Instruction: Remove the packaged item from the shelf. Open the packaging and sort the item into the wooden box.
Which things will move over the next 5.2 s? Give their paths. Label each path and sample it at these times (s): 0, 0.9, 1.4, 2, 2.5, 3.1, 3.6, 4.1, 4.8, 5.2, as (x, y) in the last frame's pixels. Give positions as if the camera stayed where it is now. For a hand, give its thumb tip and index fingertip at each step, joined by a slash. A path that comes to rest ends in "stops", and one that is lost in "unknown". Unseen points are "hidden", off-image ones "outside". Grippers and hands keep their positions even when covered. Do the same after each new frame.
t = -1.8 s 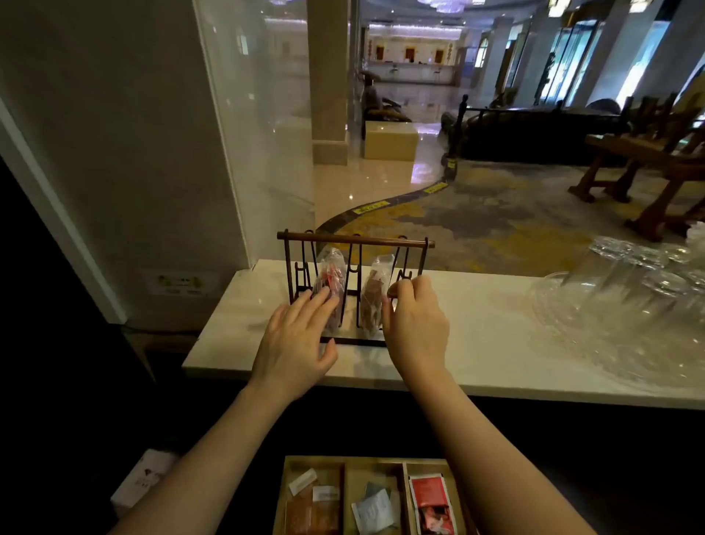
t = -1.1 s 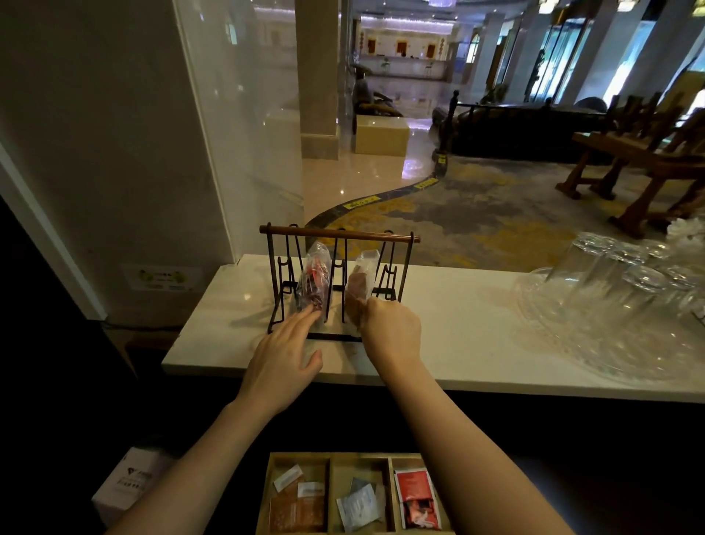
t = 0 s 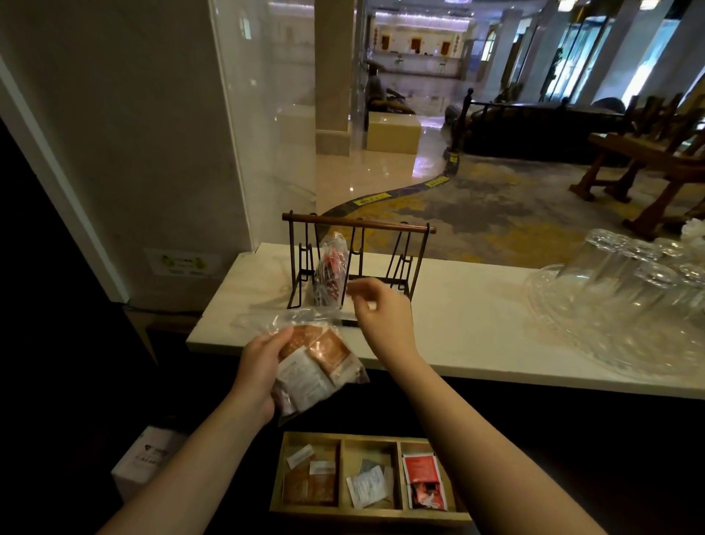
clear zip bag of brown packets: (312, 361) (305, 360) (323, 374) (320, 394) (286, 399) (296, 401) (319, 446) outside outside outside
clear zip bag of red packets: (331, 270) (329, 268) (325, 327) (305, 348) (274, 352) (282, 354) (276, 404) (264, 476) outside outside
clear zip bag of white packets: hidden hidden (328, 271) (328, 271) (324, 264) (323, 277) (318, 379) (303, 462) outside outside
left hand: (296, 325)/(300, 332) (281, 326)/(293, 335) (283, 312)/(311, 329) (296, 336)/(315, 348) (258, 339)/(279, 355) (268, 339)/(286, 358) (280, 366)/(313, 381) (284, 453)/(308, 464) outside outside
right hand: (355, 295)/(347, 284) (337, 269)/(337, 255) (367, 309)/(347, 305) (330, 306)/(327, 301) (307, 291)/(327, 259) (334, 287)/(334, 259) (348, 358)/(341, 332) (293, 504)/(311, 443) outside outside

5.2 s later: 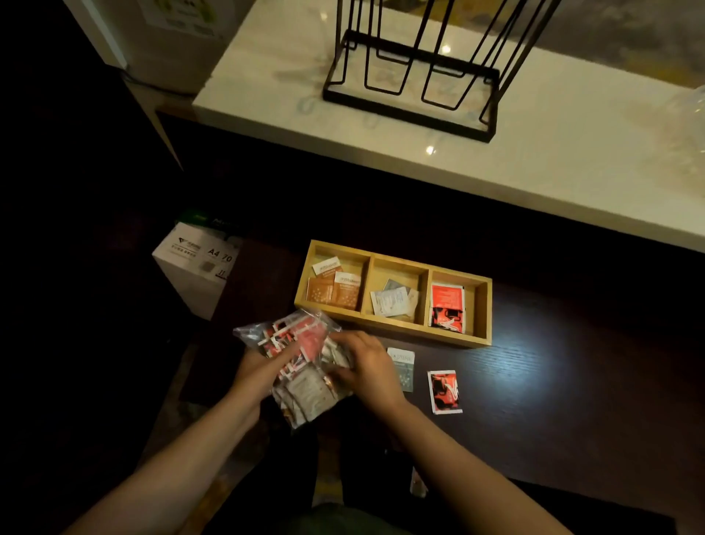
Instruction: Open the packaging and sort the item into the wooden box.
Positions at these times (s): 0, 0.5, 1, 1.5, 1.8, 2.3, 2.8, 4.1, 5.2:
clear zip bag of brown packets: (305, 395) (325, 392) stops
clear zip bag of white packets: (332, 351) (353, 338) (367, 332) (388, 348) (403, 350) (390, 349) (394, 348) (419, 295) (372, 286)
left hand: (300, 344)/(294, 336) (335, 317)/(321, 304) (321, 311)/(333, 313) (393, 339)/(400, 340) (404, 328)/(410, 333) (408, 327)/(401, 335) (402, 329)/(401, 339) (349, 313)/(377, 326) (323, 263)/(334, 273)
right hand: (327, 366)/(329, 336) (374, 317)/(365, 314) (412, 318)/(386, 324) (388, 337)/(380, 340) (399, 341)/(407, 319) (405, 338)/(398, 329) (399, 334)/(398, 335) (430, 283)/(414, 286) (435, 293)/(428, 293)

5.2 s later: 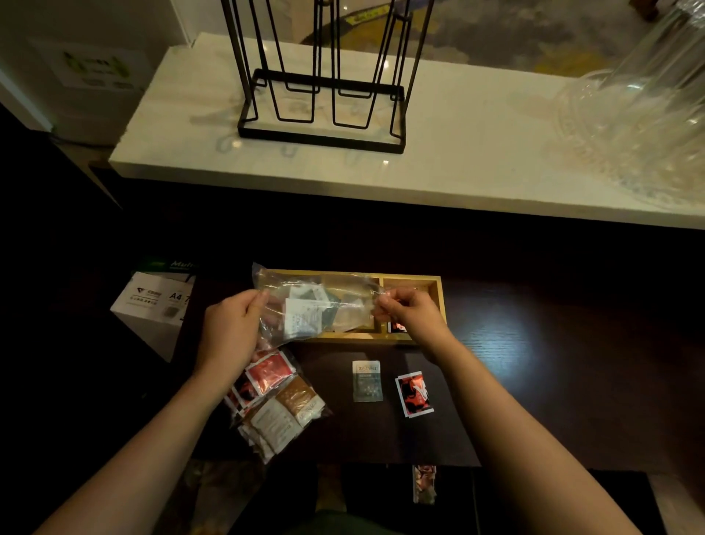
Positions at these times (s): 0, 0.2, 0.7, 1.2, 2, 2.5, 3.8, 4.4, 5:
clear zip bag of red packets: (259, 377) (259, 377) (259, 377) (259, 377) (259, 377) (259, 377) (256, 375) (230, 360) (325, 319)
clear zip bag of white packets: (314, 306) (323, 303) (323, 292) (320, 280) (334, 288) (421, 283) (482, 324) (491, 328) (491, 328)
left hand: (264, 291)/(278, 299) (271, 280)/(275, 300) (286, 266)/(277, 288) (292, 256)/(277, 278) (274, 266)/(284, 255) (303, 281)/(304, 280) (264, 374)/(236, 347) (229, 326)/(243, 333) (286, 279)/(312, 288)
right hand: (382, 300)/(374, 301) (384, 300)/(377, 304) (383, 299)/(373, 305) (372, 301)/(362, 307) (381, 280)/(365, 278) (456, 304)/(462, 284) (467, 366)/(467, 340) (438, 319)/(430, 304) (335, 296)/(333, 287)

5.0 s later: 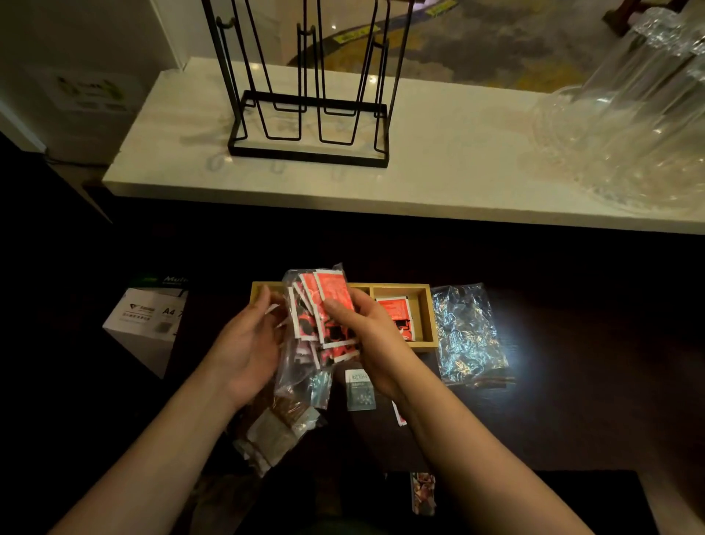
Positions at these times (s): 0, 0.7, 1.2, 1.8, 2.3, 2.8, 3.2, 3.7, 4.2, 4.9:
clear zip bag of red packets: (314, 328) (321, 307) (323, 299) (319, 298) (324, 309) (326, 303) (329, 302) (328, 309) (337, 313) (334, 297)
left hand: (276, 290)/(302, 298) (273, 292)/(279, 288) (326, 286)/(330, 293) (315, 273)/(318, 288) (316, 269)/(318, 288) (322, 278)/(323, 291) (322, 281)/(321, 294) (297, 275)/(311, 271) (290, 261)/(299, 258) (293, 296)/(300, 307)
right hand: (324, 305)/(322, 296) (355, 307)/(344, 298) (337, 284)/(339, 268) (312, 295)/(308, 255) (325, 281)/(323, 259) (323, 289)/(320, 265) (332, 283)/(331, 285) (362, 274)/(363, 254) (321, 277)/(322, 272) (379, 254)/(387, 255)

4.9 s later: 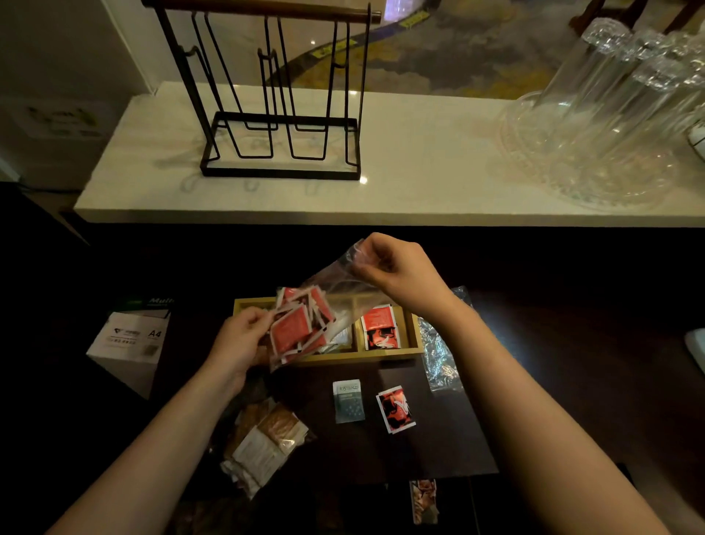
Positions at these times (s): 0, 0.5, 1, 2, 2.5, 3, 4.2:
clear zip bag of red packets: (308, 312) (329, 310) (346, 309) (360, 309) (368, 308) (373, 302) (425, 292)
left hand: (274, 312)/(280, 323) (280, 290)/(283, 302) (301, 281)/(304, 295) (316, 281)/(313, 294) (331, 284)/(335, 292) (341, 274)/(344, 282) (279, 301)/(288, 296)
right hand: (353, 266)/(361, 266) (386, 295)/(391, 295) (398, 308)/(400, 309) (406, 310)/(406, 308) (411, 306)/(407, 303) (409, 309)/(407, 303) (448, 325)/(453, 322)

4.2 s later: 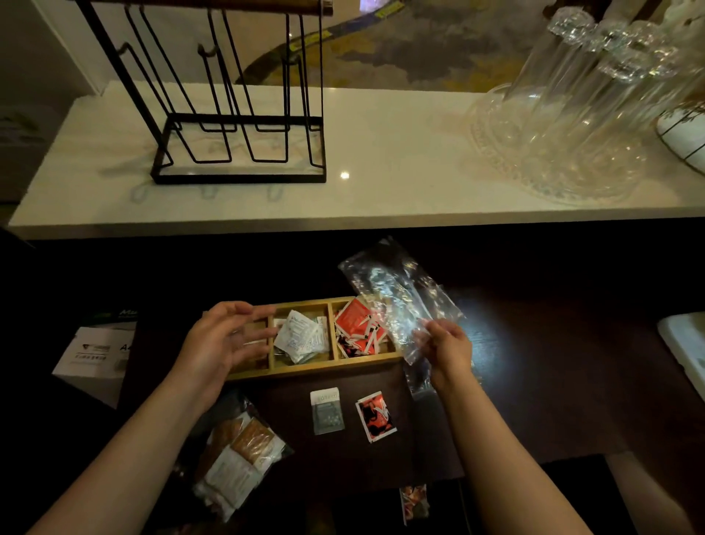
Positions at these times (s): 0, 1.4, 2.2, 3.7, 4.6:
clear zip bag of brown packets: (237, 458) (228, 456) (199, 393) (227, 346) (228, 349)
clear zip bag of red packets: (399, 297) (424, 325) (420, 342) stops
left hand: (243, 316)/(253, 309) (203, 429)/(193, 429) (219, 385)/(233, 360) (239, 307)/(246, 309) (236, 304)/(241, 315)
right hand: (425, 327)/(430, 324) (441, 360)/(453, 353) (320, 325)/(312, 312) (230, 318)/(229, 292) (240, 310)/(240, 293)

